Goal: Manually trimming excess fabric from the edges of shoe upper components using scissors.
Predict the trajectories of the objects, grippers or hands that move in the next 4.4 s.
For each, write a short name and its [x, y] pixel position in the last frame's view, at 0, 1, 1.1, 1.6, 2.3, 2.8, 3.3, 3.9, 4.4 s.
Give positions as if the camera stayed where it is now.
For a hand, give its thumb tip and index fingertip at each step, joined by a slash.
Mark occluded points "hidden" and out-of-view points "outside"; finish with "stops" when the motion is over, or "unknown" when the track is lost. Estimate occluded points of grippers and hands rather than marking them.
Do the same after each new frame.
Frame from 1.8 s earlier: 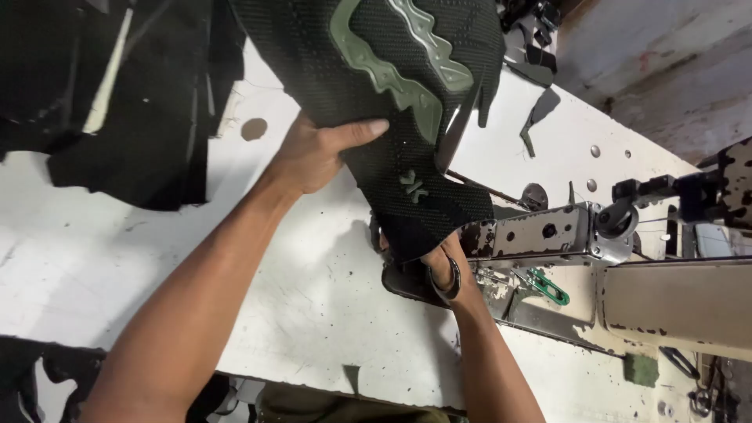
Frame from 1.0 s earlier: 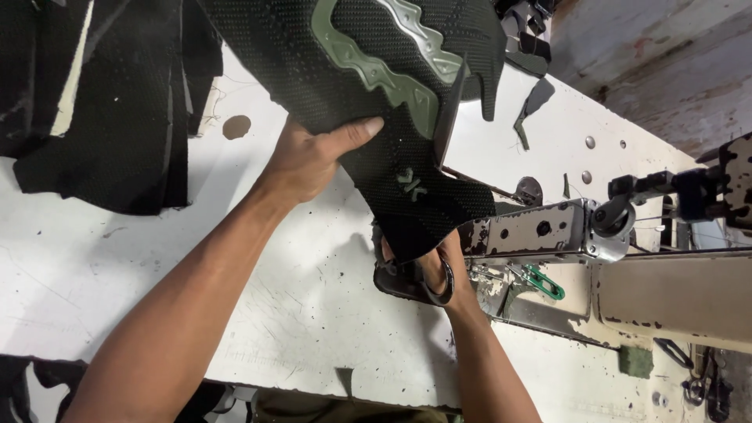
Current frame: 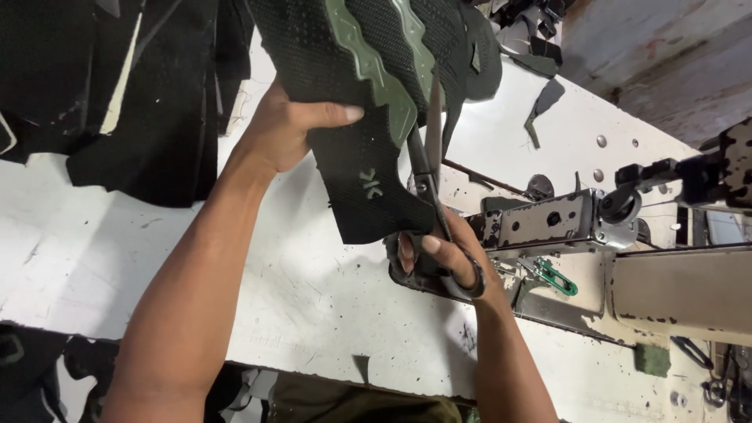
large metal scissors: [428, 182] [419, 192] [418, 193] [407, 193] [408, 198] [413, 188] [409, 178] [411, 179] [414, 183]
black knit shoe upper with green trim: [370, 76] [384, 106] [384, 107] [382, 123] [391, 139] [389, 129] [390, 114] [388, 123] [399, 136]
left hand: [351, 116]/[362, 77] [361, 126]/[369, 85] [361, 122]/[367, 82] [359, 131]/[372, 94] [361, 143]/[371, 102] [366, 136]/[382, 102] [373, 122]/[372, 101] [369, 128]/[373, 104] [372, 135]/[354, 88]
right hand: [426, 242]/[405, 223] [413, 234]/[402, 224] [409, 232]/[402, 230] [401, 244]/[394, 234] [397, 242]/[393, 233] [395, 220]/[395, 217] [386, 215]/[384, 210] [396, 224]/[399, 220] [394, 228]/[400, 219]

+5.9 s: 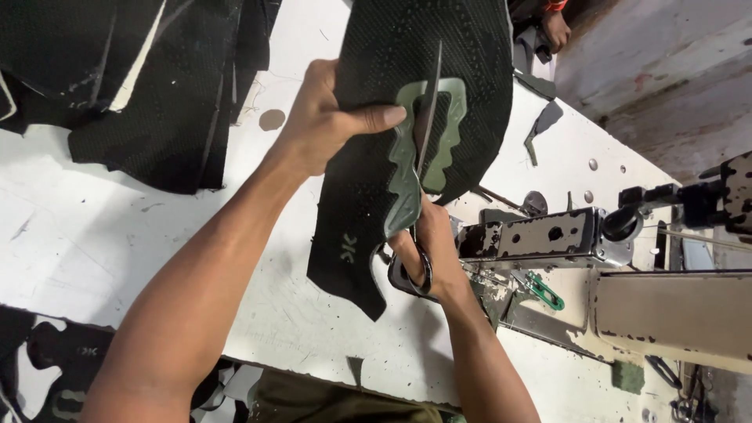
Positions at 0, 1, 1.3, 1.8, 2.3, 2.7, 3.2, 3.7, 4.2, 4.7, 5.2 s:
large metal scissors: [419, 176] [416, 173] [415, 164] [405, 165] [411, 167] [410, 163] [413, 146] [409, 140] [411, 123] [405, 124] [417, 111]
black knit shoe upper with green trim: [405, 135] [401, 142] [401, 138] [389, 136] [395, 141] [392, 136] [398, 144] [402, 144] [412, 145] [400, 150] [433, 143]
left hand: [398, 121]/[393, 109] [395, 123]/[401, 104] [393, 119]/[395, 109] [384, 120]/[375, 115] [392, 129]/[390, 124] [384, 121]/[381, 98] [390, 126]/[387, 107] [388, 112]/[383, 91] [390, 124]/[390, 103] [383, 120]/[385, 91] [400, 125]/[400, 97]
right hand: [389, 222]/[391, 212] [389, 221]/[387, 191] [395, 208]/[392, 187] [387, 218]/[387, 170] [388, 212]/[388, 181] [396, 211]/[403, 174] [383, 227]/[400, 164] [384, 204]/[384, 181] [405, 226]/[396, 236] [403, 225]/[388, 231] [407, 202]/[399, 206]

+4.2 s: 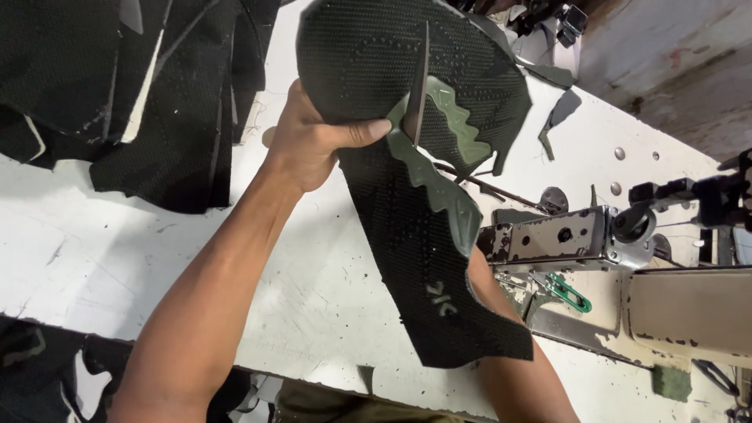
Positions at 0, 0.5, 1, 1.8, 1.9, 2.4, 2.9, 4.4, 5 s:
large metal scissors: [415, 127] [409, 129] [418, 116] [431, 113] [431, 109] [421, 116] [438, 126] [418, 116] [410, 114]
black knit shoe upper with green trim: [409, 153] [398, 158] [431, 149] [454, 145] [457, 145] [473, 151] [488, 157] [460, 119] [447, 112]
left hand: [385, 133]/[383, 112] [378, 129]/[378, 99] [396, 133]/[395, 104] [395, 127]/[388, 100] [390, 124]/[388, 110] [373, 121]/[353, 54] [391, 139]/[400, 78] [403, 123]/[406, 104] [389, 107]/[388, 81]
right hand: [412, 234]/[404, 243] [410, 233]/[396, 239] [411, 210]/[403, 214] [387, 204]/[381, 219] [392, 195]/[383, 208] [397, 210]/[401, 219] [392, 204]/[394, 220] [394, 209]/[391, 209] [407, 202]/[398, 212]

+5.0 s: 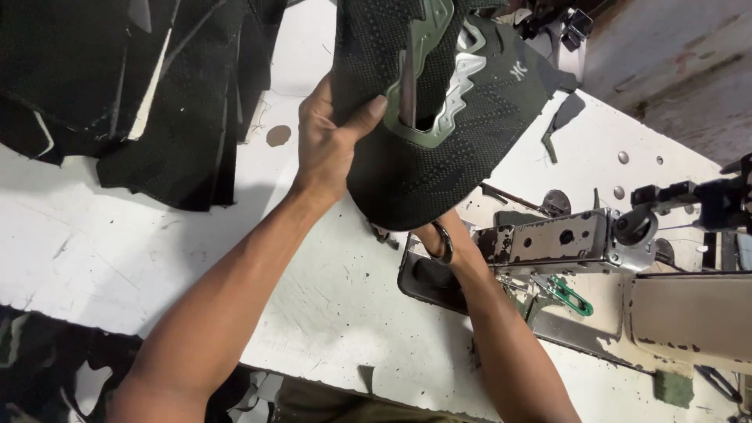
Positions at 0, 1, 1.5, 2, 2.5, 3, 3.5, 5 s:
large metal scissors: [408, 115] [393, 115] [399, 112] [412, 124] [415, 132] [420, 120] [419, 155] [418, 159]
black knit shoe upper with green trim: [441, 112] [421, 108] [415, 111] [416, 118] [420, 127] [426, 123] [411, 150] [400, 149]
left hand: [384, 107]/[383, 82] [368, 91]/[364, 78] [363, 93]/[367, 88] [379, 106]/[380, 103] [383, 111]/[381, 98] [387, 103]/[382, 94] [385, 133]/[381, 116] [359, 98]/[375, 91]
right hand: [404, 201]/[396, 211] [396, 211]/[396, 212] [373, 209]/[377, 221] [419, 213]/[420, 229] [406, 218]/[405, 188] [406, 224]/[413, 190] [405, 201]/[412, 168] [408, 228]/[404, 212]

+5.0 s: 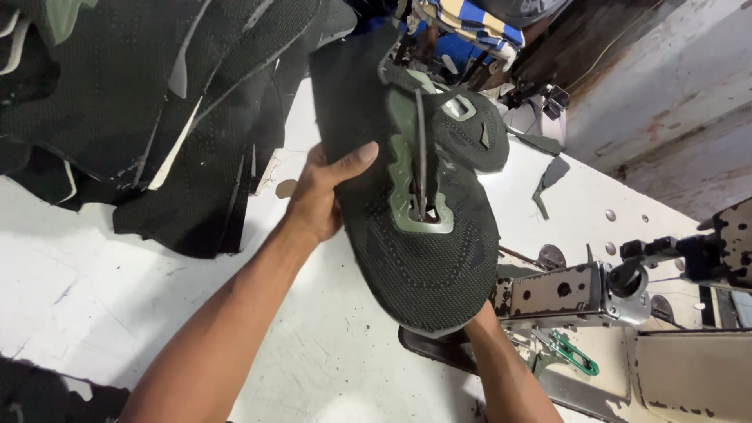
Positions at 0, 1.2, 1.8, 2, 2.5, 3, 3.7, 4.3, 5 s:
large metal scissors: [421, 206] [429, 206] [427, 212] [424, 213] [438, 326] [478, 350] [447, 261] [447, 259] [444, 255]
black knit shoe upper with green trim: [409, 200] [413, 201] [410, 202] [407, 201] [389, 174] [367, 203] [380, 221] stops
left hand: [370, 153]/[384, 145] [392, 182]/[400, 157] [383, 183]/[392, 165] [381, 181]/[392, 166] [362, 148]/[369, 130] [362, 180]/[393, 177] [384, 196]/[402, 207] [387, 199]/[405, 202] [386, 198]/[403, 201]
right hand: [412, 274]/[408, 257] [432, 323]/[425, 318] [417, 285]/[409, 288] [415, 285]/[406, 291] [445, 302]/[425, 303] [481, 403]/[461, 376] [438, 295]/[428, 296] [443, 298]/[427, 297] [424, 291]/[424, 296]

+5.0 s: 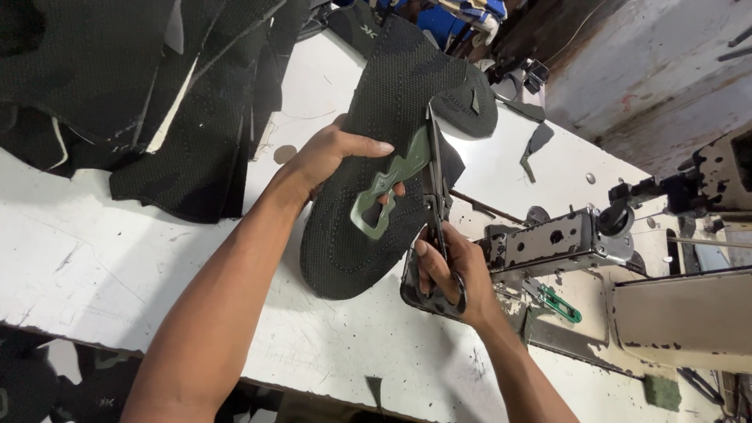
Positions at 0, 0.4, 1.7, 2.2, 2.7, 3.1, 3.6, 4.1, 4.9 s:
large metal scissors: [437, 211] [432, 247] [432, 289] [432, 281] [446, 284] [461, 257] [454, 254] [452, 236] [433, 204]
black knit shoe upper with green trim: [378, 176] [376, 158] hidden hidden hidden hidden hidden hidden hidden
black knit shoe upper with green trim: [82, 47] [82, 47] [82, 47] outside hidden [495, 159] [438, 112] [428, 95] [417, 99]
left hand: [383, 155]/[398, 160] [372, 125]/[368, 108] unknown
right hand: [420, 244]/[420, 251] [418, 257]/[412, 276] [416, 302]/[408, 311] [416, 294]/[408, 303] [443, 327]/[420, 302] [463, 289]/[437, 280] [465, 280]/[432, 277] [450, 270]/[412, 262] [420, 249]/[415, 256]

